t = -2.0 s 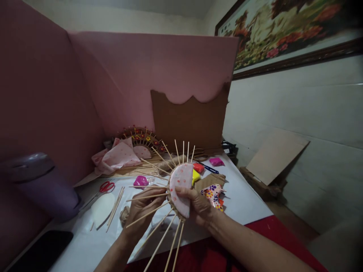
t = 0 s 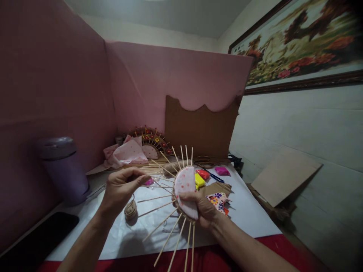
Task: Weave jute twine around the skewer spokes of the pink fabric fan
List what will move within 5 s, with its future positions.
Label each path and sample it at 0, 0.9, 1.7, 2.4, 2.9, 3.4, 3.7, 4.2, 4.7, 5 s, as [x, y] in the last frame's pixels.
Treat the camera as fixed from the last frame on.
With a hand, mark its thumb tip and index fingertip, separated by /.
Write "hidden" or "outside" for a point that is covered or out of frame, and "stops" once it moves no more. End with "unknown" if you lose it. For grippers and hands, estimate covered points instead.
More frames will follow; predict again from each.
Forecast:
pink fabric fan with skewer spokes: [185, 193] [182, 205] [186, 201] [186, 202] [185, 200] [185, 204] [186, 204] stops
small ball of jute twine with loose strand: [131, 212] hidden hidden hidden [152, 220] [149, 223] [149, 223] [148, 224] [136, 219] [135, 217]
left hand: [150, 177]/[148, 177] [156, 178]/[151, 182] [172, 192]/[171, 190] [173, 193]/[171, 190] [175, 195]/[175, 189] [174, 199]/[177, 193] [173, 200]/[177, 191] [176, 198]/[178, 194] [167, 187]/[163, 193] [153, 176]/[151, 179]
right hand: [181, 197]/[178, 194] [183, 221]/[170, 212] [185, 210]/[176, 205] [185, 210]/[175, 206] [191, 185]/[174, 194] [188, 196]/[178, 201] [187, 191]/[178, 198] [186, 192]/[178, 198] [186, 197]/[177, 201] [185, 197]/[177, 200]

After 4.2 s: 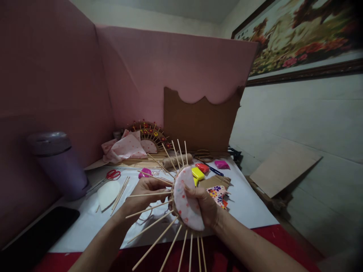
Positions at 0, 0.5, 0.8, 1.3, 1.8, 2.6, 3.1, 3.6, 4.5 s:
small ball of jute twine with loose strand: [146, 218] [134, 214] [133, 212] [136, 200] [143, 199] [149, 200] stops
left hand: [174, 193]/[176, 189] [165, 182]/[161, 188] [150, 172]/[148, 174] [150, 169]/[149, 172] [155, 154]/[148, 158] [169, 167]/[167, 167] [177, 176]/[175, 179] stops
right hand: [185, 187]/[177, 192] [185, 192]/[175, 195] [184, 192]/[176, 194] [180, 187]/[176, 191] [185, 189]/[180, 191] [189, 200]/[179, 200] [187, 191]/[180, 192] [186, 194]/[178, 191] [186, 182]/[178, 184]

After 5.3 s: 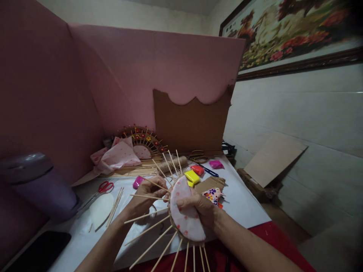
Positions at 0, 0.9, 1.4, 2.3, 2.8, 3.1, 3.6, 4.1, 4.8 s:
pink fabric fan with skewer spokes: [184, 209] [185, 211] [185, 219] [183, 222] [185, 229] [185, 228] [186, 227] [188, 218] [188, 220]
small ball of jute twine with loose strand: [143, 219] [141, 217] [140, 217] [139, 229] [130, 236] [130, 236] [131, 235] [133, 239] [134, 238]
left hand: [171, 191]/[168, 192] [167, 194]/[166, 196] [146, 178]/[140, 188] [146, 176]/[148, 175] [144, 165]/[137, 171] [148, 170]/[141, 175] [159, 187]/[160, 180] [168, 195]/[173, 198] [169, 196]/[173, 194]
right hand: [178, 205]/[174, 197] [182, 211]/[170, 199] [182, 221]/[170, 204] [179, 224]/[169, 213] [182, 234]/[168, 220] [183, 234]/[167, 220] [184, 231]/[168, 219] [184, 221]/[171, 208] [186, 223]/[171, 208]

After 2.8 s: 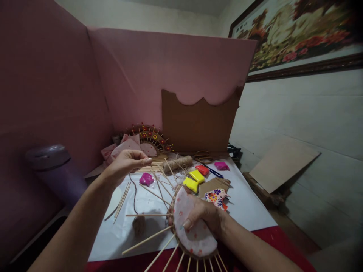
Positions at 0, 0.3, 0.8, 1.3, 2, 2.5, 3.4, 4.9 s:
pink fabric fan with skewer spokes: [190, 223] [191, 222] [192, 221] [193, 214] [193, 215] [193, 217] stops
left hand: [152, 160]/[146, 165] [156, 166]/[149, 170] [166, 182]/[167, 176] [175, 191]/[179, 193] [176, 191]/[179, 189] [175, 189]/[177, 186] [167, 196]/[172, 194] [172, 195]/[177, 196]
right hand: [188, 228]/[174, 213] [188, 228]/[173, 214] [190, 225]/[174, 213] [190, 216]/[177, 203] [191, 218]/[177, 203] [193, 221]/[177, 205] [189, 216]/[178, 203] [190, 220]/[176, 201]

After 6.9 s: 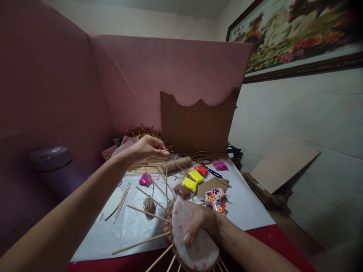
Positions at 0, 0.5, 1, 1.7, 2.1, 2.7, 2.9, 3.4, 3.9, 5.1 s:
pink fabric fan with skewer spokes: [190, 234] [194, 227] [194, 232] [193, 231] [193, 230] [191, 220] [187, 217] [187, 218] stops
small ball of jute twine with loose strand: [149, 206] [151, 210] [165, 204] hidden hidden hidden hidden [151, 208] [149, 209] [153, 210]
left hand: [169, 155]/[165, 156] [176, 187]/[170, 188] [171, 186]/[170, 180] [177, 194]/[177, 194] [175, 194]/[176, 194] [170, 194]/[173, 193] [167, 190]/[170, 188] [165, 189]/[164, 193] [150, 170]/[143, 175] [156, 182]/[151, 184]
right hand: [188, 244]/[171, 224] [192, 232]/[173, 224] [194, 242]/[176, 227] [193, 240]/[174, 223] [192, 239]/[176, 223] [185, 224]/[175, 205] [180, 213]/[174, 183] [179, 210]/[175, 184] stops

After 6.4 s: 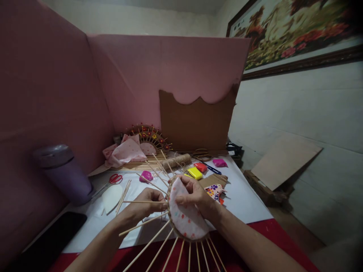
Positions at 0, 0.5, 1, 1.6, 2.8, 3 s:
small ball of jute twine with loose strand: [145, 221] [160, 203] [150, 219] [147, 219] [162, 206] [162, 204]
left hand: [172, 205]/[160, 210] [165, 197]/[157, 202] [172, 188]/[169, 190] [168, 192]/[169, 193] [169, 195]/[169, 197] [166, 192]/[164, 197]
right hand: [178, 201]/[175, 189] [179, 197]/[177, 185] [179, 196]/[178, 182] [178, 197]/[176, 181] [177, 197]/[175, 178] [177, 197]/[175, 178]

